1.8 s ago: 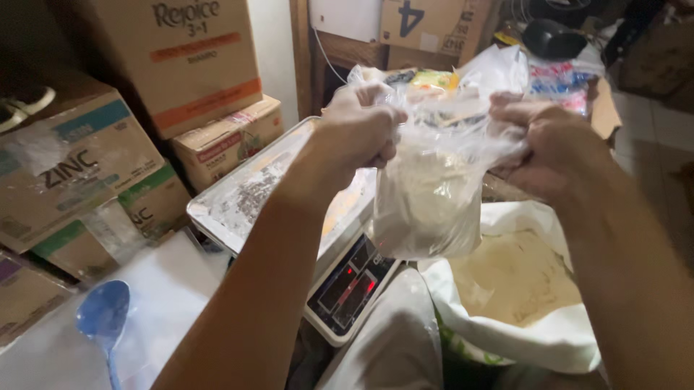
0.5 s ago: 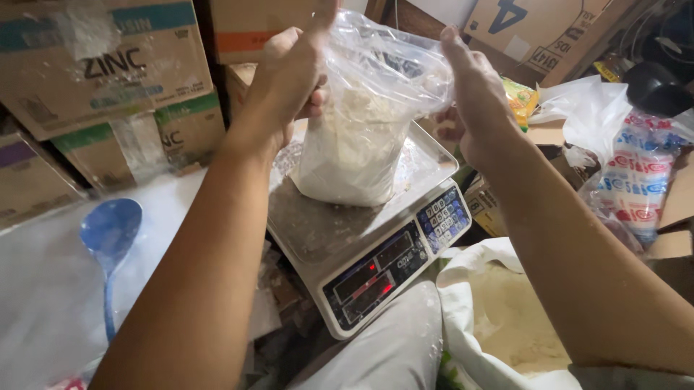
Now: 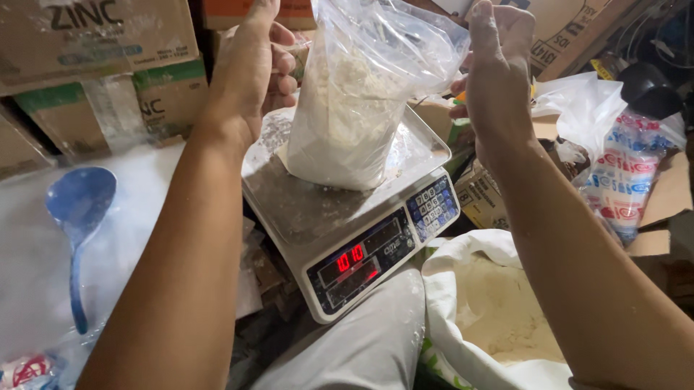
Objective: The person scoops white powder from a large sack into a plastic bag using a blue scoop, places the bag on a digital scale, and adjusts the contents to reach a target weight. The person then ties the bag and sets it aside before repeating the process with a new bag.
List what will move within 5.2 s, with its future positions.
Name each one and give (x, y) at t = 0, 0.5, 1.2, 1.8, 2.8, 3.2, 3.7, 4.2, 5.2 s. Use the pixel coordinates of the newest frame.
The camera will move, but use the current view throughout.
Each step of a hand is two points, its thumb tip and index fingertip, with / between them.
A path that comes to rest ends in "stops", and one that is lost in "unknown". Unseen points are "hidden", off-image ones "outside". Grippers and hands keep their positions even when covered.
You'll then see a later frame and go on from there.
clear plastic bag of white powder: (352, 108) (352, 108) (352, 108) (352, 108) (352, 108) (352, 108) (376, 120) (379, 119) (364, 105)
blue plastic scoop: (79, 220) (79, 220) (79, 220) (62, 229) (146, 133) (363, 28) (439, 64) (446, 70) (517, 67)
left hand: outside/(285, 43) (232, 20)/(248, 67) (92, 195)/(51, 182) (81, 230)/(84, 244) (119, 202)/(102, 199) (165, 177)/(143, 163) (354, 106)/(318, 46) (358, 113)/(326, 52) (339, 136)/(322, 103)
right hand: (483, 11)/(482, 26) (392, 70)/(430, 34) (130, 245)/(132, 226) (68, 308)/(120, 271) (202, 196)/(225, 177) (402, 70)/(402, 63) (471, 77)/(486, 71) (493, 77)/(484, 91) (579, 90)/(557, 99)

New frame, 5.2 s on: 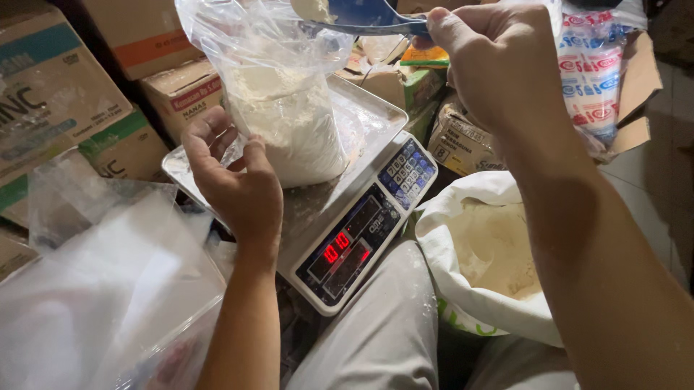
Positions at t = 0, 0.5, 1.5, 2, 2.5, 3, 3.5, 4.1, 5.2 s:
blue plastic scoop: (369, 15) (356, 15) (348, 26) (408, 29) (597, 153) (619, 244) (608, 240) (606, 247) (470, 217)
left hand: (254, 141)/(223, 115) (252, 137)/(224, 116) (248, 137)/(219, 113) (325, 154)/(307, 124) (491, 210)/(495, 184) (533, 247)/(540, 221) (553, 300)/(580, 241) (535, 267)/(510, 273) (426, 202)/(417, 176)
right hand: (436, 15)/(428, 31) (424, 15)/(415, 38) (421, 24)/(409, 49) (462, 41)/(442, 64) (631, 173)/(609, 185) (626, 282)/(624, 272) (613, 278)/(607, 274) (618, 297)/(607, 291) (505, 242)/(491, 254)

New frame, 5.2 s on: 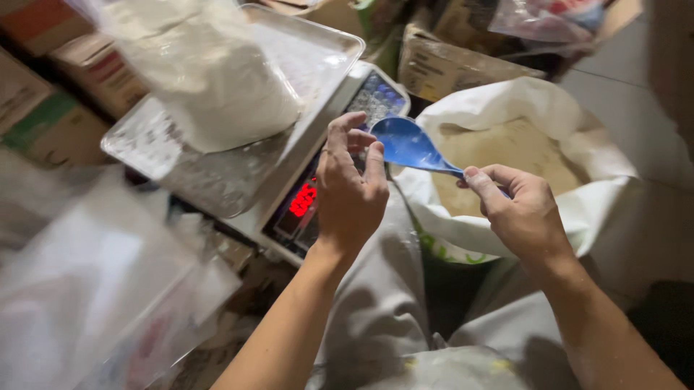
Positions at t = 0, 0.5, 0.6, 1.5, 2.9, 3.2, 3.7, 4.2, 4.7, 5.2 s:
clear plastic bag of white powder: (206, 67) (206, 67) (206, 67) (206, 67) (206, 67) (206, 61) (210, 58) (186, 38) (170, 46) (199, 84)
blue plastic scoop: (418, 149) (174, 217) (111, 242) (22, 286) outside stops
left hand: (376, 143)/(362, 115) (167, 187)/(137, 169) (119, 203)/(79, 191) (90, 254)/(85, 245) outside outside outside outside outside (208, 10)/outside
right hand: (471, 173)/(460, 188) (268, 202)/(273, 216) (207, 220)/(217, 229) (129, 269)/(136, 261) outside outside outside outside outside (201, 65)/(213, 64)

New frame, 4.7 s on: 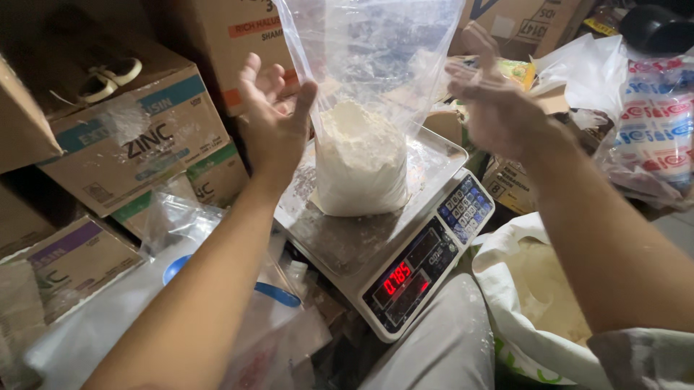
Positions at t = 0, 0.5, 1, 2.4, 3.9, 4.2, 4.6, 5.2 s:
clear plastic bag of white powder: (362, 135) (368, 162) (370, 171) (374, 182) stops
left hand: (314, 89)/(254, 54) (396, 118)/(373, 89) (422, 91)/(405, 47) unknown
right hand: (457, 96)/(476, 41) (371, 149)/(367, 146) (384, 101)/(377, 84) (372, 130)/(379, 97) (398, 141)/(347, 104) (406, 133)/(361, 97) (417, 126)/(411, 118) (414, 154)/(424, 152)

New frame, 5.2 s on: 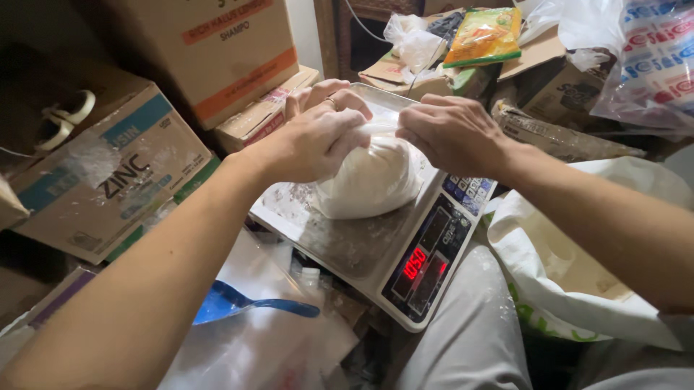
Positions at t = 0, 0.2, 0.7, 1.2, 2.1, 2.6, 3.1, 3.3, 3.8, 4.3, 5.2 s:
clear plastic bag of white powder: (369, 173) (365, 174) (372, 157) (469, 121) (374, 178) (379, 186) (390, 192) (386, 192) (381, 205) (376, 209) (381, 204)
left hand: (355, 142)/(363, 135) (359, 135)/(367, 140) (399, 45)/(405, 44) (357, 75)/(364, 74) (344, 121)/(357, 112) (367, 132)/(357, 114) (363, 135)/(356, 118) (354, 161)/(344, 117) (356, 150)/(358, 132) (340, 139)/(308, 133) (347, 141)/(315, 129)
right hand: (402, 134)/(413, 130) (401, 134)/(397, 132) (419, 92)/(389, 84) (385, 106)/(355, 113) (369, 119)/(363, 121) (379, 109)/(377, 124) (377, 103)/(371, 121) (370, 140)/(360, 123) (367, 138)/(367, 125) (357, 136)/(400, 109) (365, 135)/(402, 98)

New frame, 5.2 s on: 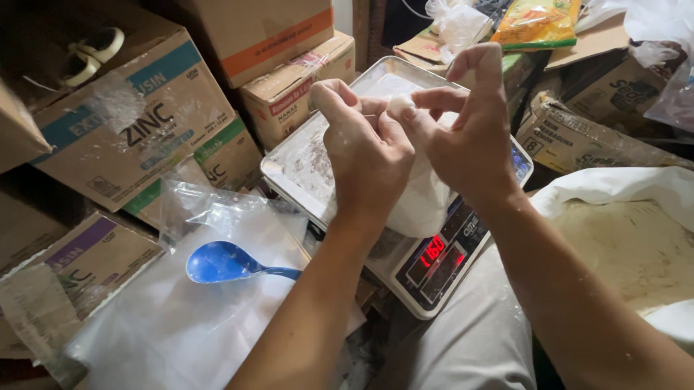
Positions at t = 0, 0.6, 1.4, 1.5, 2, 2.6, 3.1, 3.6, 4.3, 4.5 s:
clear plastic bag of white powder: (414, 182) (416, 177) (417, 182) (417, 183) (413, 184) (414, 178) (412, 177) (420, 178) (427, 181) (428, 185)
left hand: (386, 112)/(356, 96) (400, 116)/(401, 96) (397, 104)/(397, 111) (394, 104)/(394, 112) (405, 98)/(415, 95) (426, 105)/(405, 81) (415, 77)/(416, 85) (434, 84)/(432, 101) (434, 111)/(392, 75) (436, 118)/(392, 81)
right hand: (405, 107)/(452, 70) (437, 120)/(448, 76) (414, 132)/(411, 102) (414, 132)/(414, 105) (408, 117)/(429, 103) (411, 85)/(420, 102) (422, 71)/(435, 89) (434, 69)/(467, 77) (411, 74)/(444, 107) (403, 93)/(436, 128)

